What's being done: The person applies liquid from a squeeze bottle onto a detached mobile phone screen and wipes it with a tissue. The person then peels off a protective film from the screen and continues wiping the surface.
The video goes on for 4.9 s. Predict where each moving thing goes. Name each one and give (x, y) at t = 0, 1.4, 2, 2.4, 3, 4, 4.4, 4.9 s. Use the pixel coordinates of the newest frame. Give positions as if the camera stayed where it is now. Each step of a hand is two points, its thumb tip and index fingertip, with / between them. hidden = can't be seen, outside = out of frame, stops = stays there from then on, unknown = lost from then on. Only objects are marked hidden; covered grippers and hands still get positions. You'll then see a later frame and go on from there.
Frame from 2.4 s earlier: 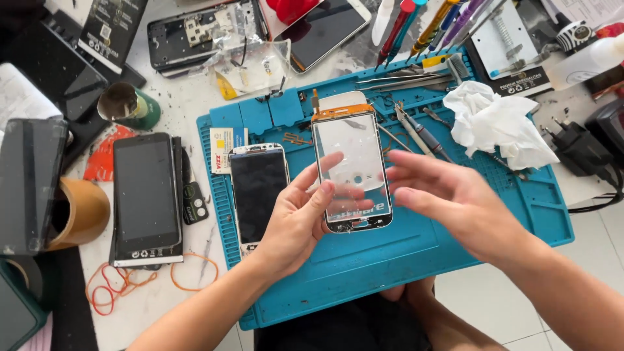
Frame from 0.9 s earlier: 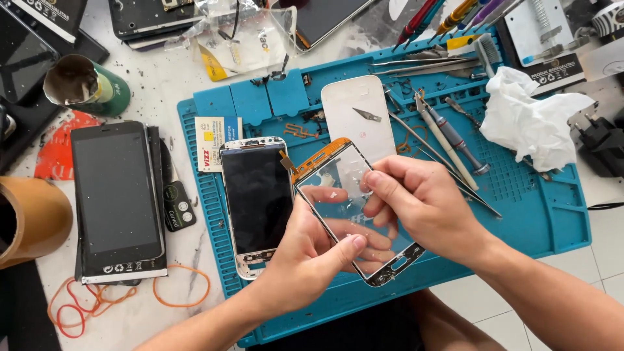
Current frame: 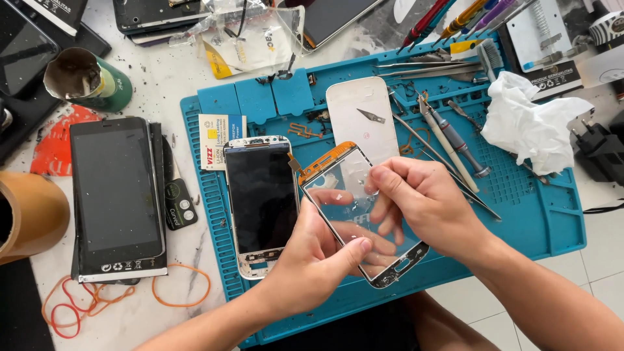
left hand: (365, 242)/(353, 212) (365, 241)/(351, 220) (364, 241)/(351, 217) (360, 232)/(343, 209) (367, 241)/(353, 214) (361, 239)/(346, 217) (360, 234)/(341, 212) (372, 249)/(354, 228)
right hand: (376, 170)/(367, 195) (377, 181)/(366, 189) (373, 187)/(362, 188) (376, 169)/(349, 175) (368, 174)/(361, 188) (365, 177)/(359, 185) (381, 161)/(348, 170) (367, 155)/(367, 189)

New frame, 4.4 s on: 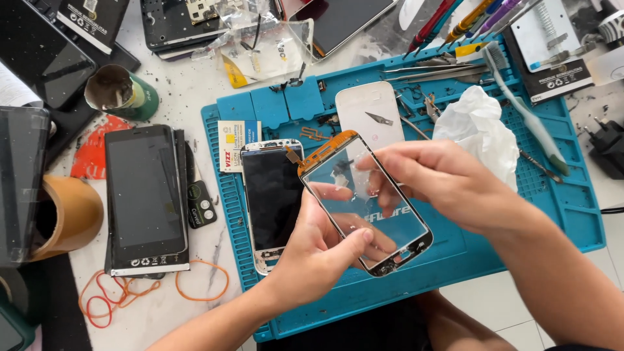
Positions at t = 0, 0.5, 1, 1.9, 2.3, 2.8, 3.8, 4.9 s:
clear phone screen glass with orange flex strip: (365, 203) (378, 218) (377, 218) (382, 225) (373, 214) (379, 216) stops
left hand: (368, 229)/(350, 209) (380, 244)/(363, 224) (376, 243)/(362, 223) (383, 248)/(368, 230) (376, 242)/(361, 219) stops
right hand: (386, 159)/(356, 169) (374, 155)/(375, 187) (378, 180)/(370, 187) (375, 166)/(375, 186) (381, 181)/(367, 168) (377, 158)/(386, 192) (429, 144)/(428, 158) (388, 180)/(392, 199)

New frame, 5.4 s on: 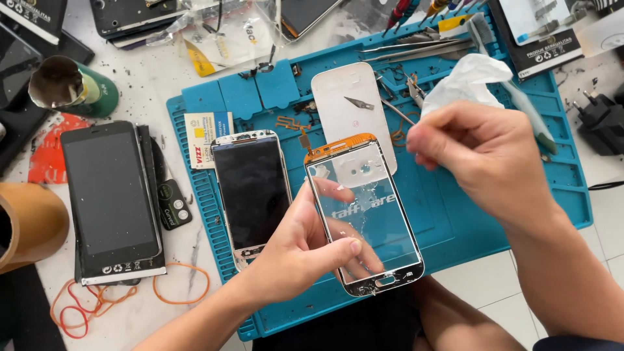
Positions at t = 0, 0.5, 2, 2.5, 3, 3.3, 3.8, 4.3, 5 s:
clear phone screen glass with orange flex strip: (364, 214) (361, 213) (364, 213) (364, 212) (360, 215) (368, 216) (345, 198) (332, 188) (342, 191)
left hand: (360, 242)/(347, 209) (353, 235)/(342, 205) (366, 242)/(350, 217) (364, 243)/(351, 218) (359, 247)/(350, 221) (366, 247)/(351, 221) (341, 227)/(329, 200) (326, 211)/(317, 183) (342, 219)/(329, 196)
right hand: (412, 134)/(414, 144) (414, 157)/(395, 148) (367, 152)/(367, 173) (391, 154)/(392, 140) (368, 187)/(360, 142) (361, 170)/(368, 149) (371, 156)/(366, 171) (404, 150)/(403, 138) (359, 171)/(352, 151)

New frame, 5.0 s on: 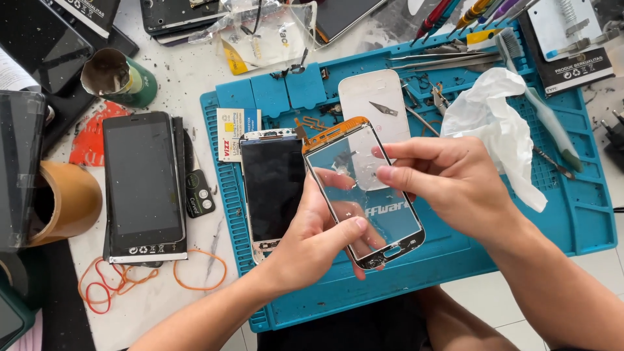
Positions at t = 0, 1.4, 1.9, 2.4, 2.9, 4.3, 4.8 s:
clear phone screen glass with orange flex strip: (363, 193) (366, 203) (367, 203) (371, 213) stops
left hand: (362, 220)/(350, 197) (366, 228)/(352, 208) (362, 230)/(353, 205) (366, 243)/(360, 216) (371, 242)/(362, 219) (372, 241)/(358, 221) (377, 242)/(365, 206)
right hand: (381, 175)/(375, 155) (378, 191)/(361, 173) (372, 175)/(363, 192) (358, 177)/(379, 189) (352, 178)/(383, 196) (351, 201)/(382, 204) (344, 196)/(388, 207)

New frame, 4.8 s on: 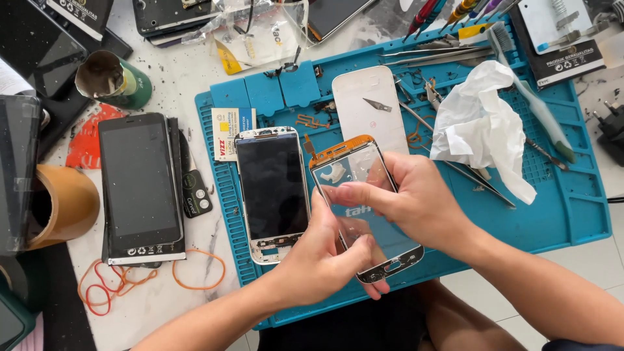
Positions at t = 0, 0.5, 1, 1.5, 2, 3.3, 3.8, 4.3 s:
left hand: (375, 235)/(363, 200) (371, 234)/(352, 215) (369, 238)/(352, 216) (370, 234)/(355, 215) (374, 238)/(358, 219) (372, 235)/(354, 217) (376, 239)/(361, 217) (374, 242)/(357, 223)
right hand: (341, 191)/(385, 200) (352, 195)/(363, 193) (360, 194)/(346, 169) (347, 170)/(356, 171) (342, 162)/(374, 180) (374, 175)/(361, 163) (389, 152)/(371, 175) (368, 164)/(378, 185)

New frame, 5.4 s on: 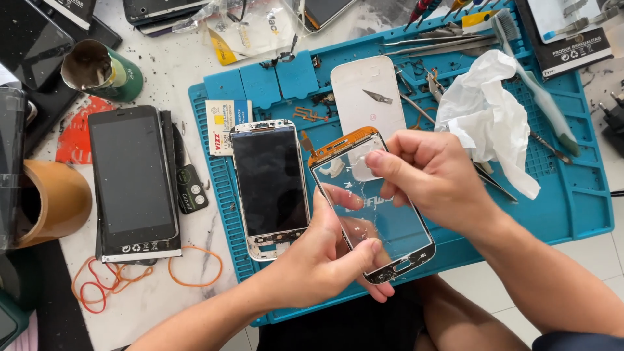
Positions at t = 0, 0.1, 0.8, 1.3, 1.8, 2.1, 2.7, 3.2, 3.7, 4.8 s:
clear phone screen glass with orange flex strip: (371, 205) (370, 203) (369, 195) (374, 198) (371, 199) (371, 199) (364, 185) (367, 186) (363, 187) (369, 182)
left hand: (377, 242)/(360, 220) (374, 240)/(360, 217) (370, 227)/(357, 207) (373, 229)/(366, 209) (369, 234)/(365, 209) (367, 234)/(365, 209) (365, 228)/(358, 198) (365, 225)/(360, 195) (364, 226)/(359, 194) (353, 225)/(345, 188)
right hand: (369, 159)/(379, 178) (367, 154)/(388, 182) (359, 208)/(372, 102) (390, 151)/(376, 121) (371, 153)/(371, 134) (422, 139)/(395, 121) (395, 138)/(394, 132) (364, 159)/(382, 151) (429, 136)/(413, 106) (442, 139)/(412, 107)

